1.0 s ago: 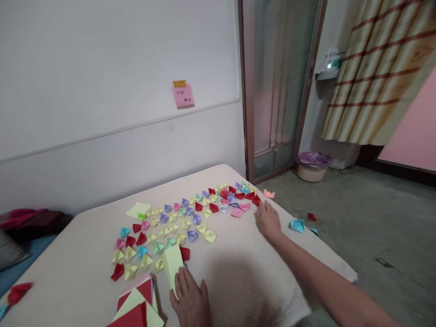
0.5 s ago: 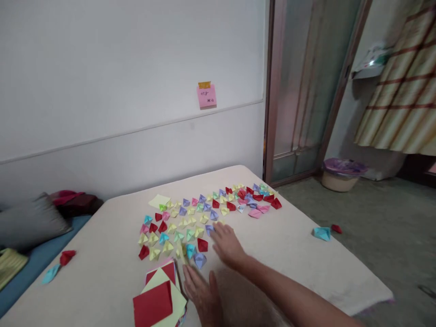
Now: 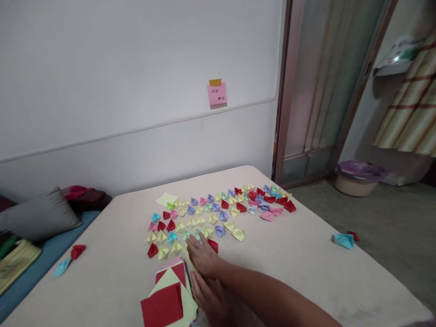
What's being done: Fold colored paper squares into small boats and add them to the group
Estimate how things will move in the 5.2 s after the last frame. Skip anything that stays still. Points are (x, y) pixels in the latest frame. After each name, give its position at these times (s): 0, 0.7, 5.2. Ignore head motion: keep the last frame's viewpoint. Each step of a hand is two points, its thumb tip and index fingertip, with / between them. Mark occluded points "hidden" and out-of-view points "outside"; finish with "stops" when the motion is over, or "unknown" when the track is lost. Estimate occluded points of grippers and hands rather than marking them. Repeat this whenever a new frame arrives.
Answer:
pale yellow origami paper: (191, 268) (194, 259) (227, 274)
left hand: (215, 278)/(197, 275) (216, 278)/(198, 272) (219, 283)/(216, 270)
right hand: (191, 258)/(187, 251) (204, 240)/(204, 237) (234, 275)/(232, 260)

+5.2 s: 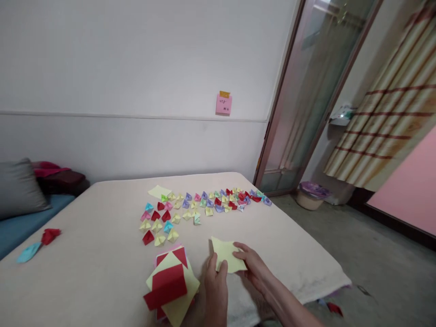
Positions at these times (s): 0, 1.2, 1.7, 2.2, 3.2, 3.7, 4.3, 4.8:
pale yellow origami paper: (228, 255) (234, 255) (238, 256) (235, 259) (232, 259) (235, 262) (236, 265) (237, 282)
red paper sheet: (166, 286) (177, 302) (174, 312) (176, 292) (164, 319) stops
left hand: (221, 262)/(216, 254) (170, 275)/(172, 264) (168, 278)/(174, 269) (172, 257)/(172, 257) (221, 259)/(222, 254) (222, 259)/(225, 255) (229, 263)/(218, 246) (225, 264)/(214, 243)
right hand: (236, 254)/(232, 244) (241, 254)/(234, 241) (247, 254)/(237, 240) (243, 260)/(234, 245) (240, 257)/(236, 246) (241, 254)/(237, 247) (247, 256)/(244, 259) (242, 277)/(233, 266)

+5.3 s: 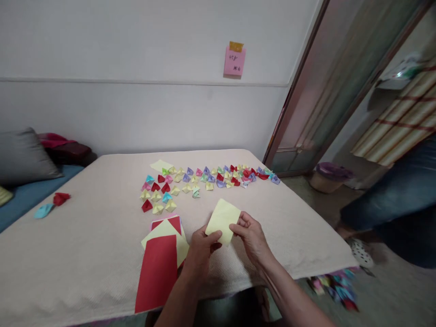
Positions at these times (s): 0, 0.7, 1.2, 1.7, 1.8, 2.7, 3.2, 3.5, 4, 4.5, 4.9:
pale yellow origami paper: (223, 222) (226, 216) (220, 215) (226, 216) (225, 216) (219, 214) (229, 218) (230, 219) (227, 219) (222, 220) (224, 217)
left hand: (222, 230)/(222, 219) (218, 219)/(221, 216) (218, 221)/(216, 226) (226, 226)/(227, 229) (227, 227)/(229, 230) (221, 224)/(222, 229) (222, 226)/(221, 227) (219, 229)/(217, 215) (221, 231)/(217, 216) (224, 230)/(222, 218) (222, 233)/(223, 225)
right hand: (230, 224)/(232, 219) (236, 222)/(237, 207) (237, 230)/(230, 221) (236, 221)/(238, 224) (236, 220)/(241, 223) (235, 221)/(230, 211) (232, 225)/(233, 219) (233, 227)/(234, 218) (232, 228)/(232, 219) (229, 231)/(227, 224) (227, 232)/(226, 221)

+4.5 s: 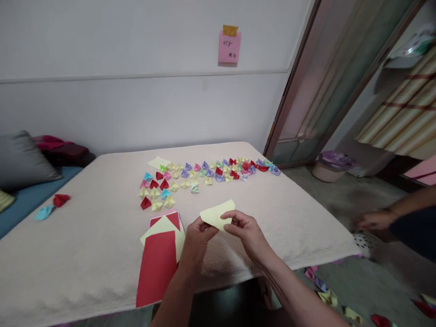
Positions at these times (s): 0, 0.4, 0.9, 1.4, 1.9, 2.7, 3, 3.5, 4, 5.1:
left hand: (220, 226)/(219, 213) (219, 228)/(220, 220) (215, 221)/(219, 227) (216, 225)/(218, 224) (211, 223)/(205, 208) (209, 223)/(207, 206) (209, 223)/(207, 208) (210, 224)/(207, 207) (212, 225)/(211, 212) (211, 223)/(209, 216)
right hand: (226, 226)/(223, 219) (224, 227)/(223, 216) (226, 223)/(233, 199) (230, 222)/(231, 206) (231, 224)/(227, 205) (231, 224)/(223, 211) (231, 224)/(222, 219) (232, 223)/(226, 221) (231, 223)/(227, 222) (232, 221)/(228, 216)

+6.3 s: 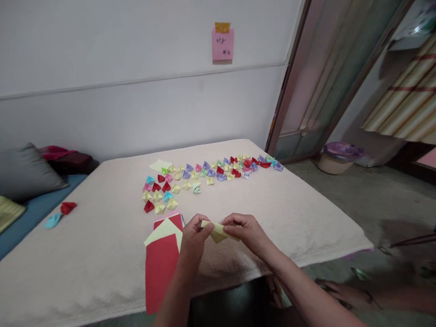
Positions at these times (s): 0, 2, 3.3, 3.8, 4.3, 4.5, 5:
pale yellow origami paper: (217, 231) (238, 216) (230, 217) (218, 220) stops
flat pale yellow paper sheet: (166, 229) (221, 213) (175, 237) (176, 237) (177, 236) (175, 236) (173, 230)
left hand: (212, 224)/(210, 225) (229, 235)/(223, 217) (174, 235)/(161, 224) (177, 236)/(153, 219) (177, 236)/(154, 217) (170, 232)/(150, 216) (161, 224)/(153, 208)
right hand: (224, 228)/(223, 229) (240, 207)/(237, 208) (229, 214)/(229, 212) (218, 218)/(218, 217) (213, 218)/(215, 219) (213, 216)/(215, 218) (217, 215)/(217, 218)

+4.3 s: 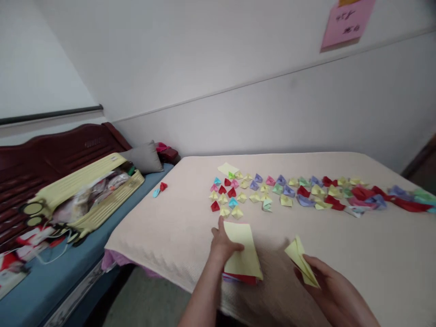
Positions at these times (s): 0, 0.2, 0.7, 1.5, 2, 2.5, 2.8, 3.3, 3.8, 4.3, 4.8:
pale yellow origami paper: (301, 261) (300, 258) (304, 261) (303, 262) (295, 272) (294, 273) (292, 278) (294, 277) (289, 268) (293, 277) (292, 281)
flat pale yellow paper sheet: (242, 250) (239, 248) (239, 242) (235, 244) stops
left hand: (241, 250)/(219, 218) (233, 241)/(216, 216) (227, 229)/(221, 210) (254, 231)/(243, 216) (290, 260)/(278, 239) (283, 254)/(284, 251) (278, 250)/(281, 247) (281, 251)/(284, 250) (286, 254)/(286, 256) (286, 255)/(289, 260) (288, 259)/(280, 252)
right hand: (299, 255)/(301, 258) (299, 254)/(302, 257) (305, 254)/(305, 260) (309, 259)/(312, 273) (297, 266)/(301, 276) (299, 273)/(295, 268) (296, 273)/(289, 273) (295, 272)/(286, 272) (292, 274)/(275, 258) (293, 272)/(282, 271) (296, 275)/(298, 283)

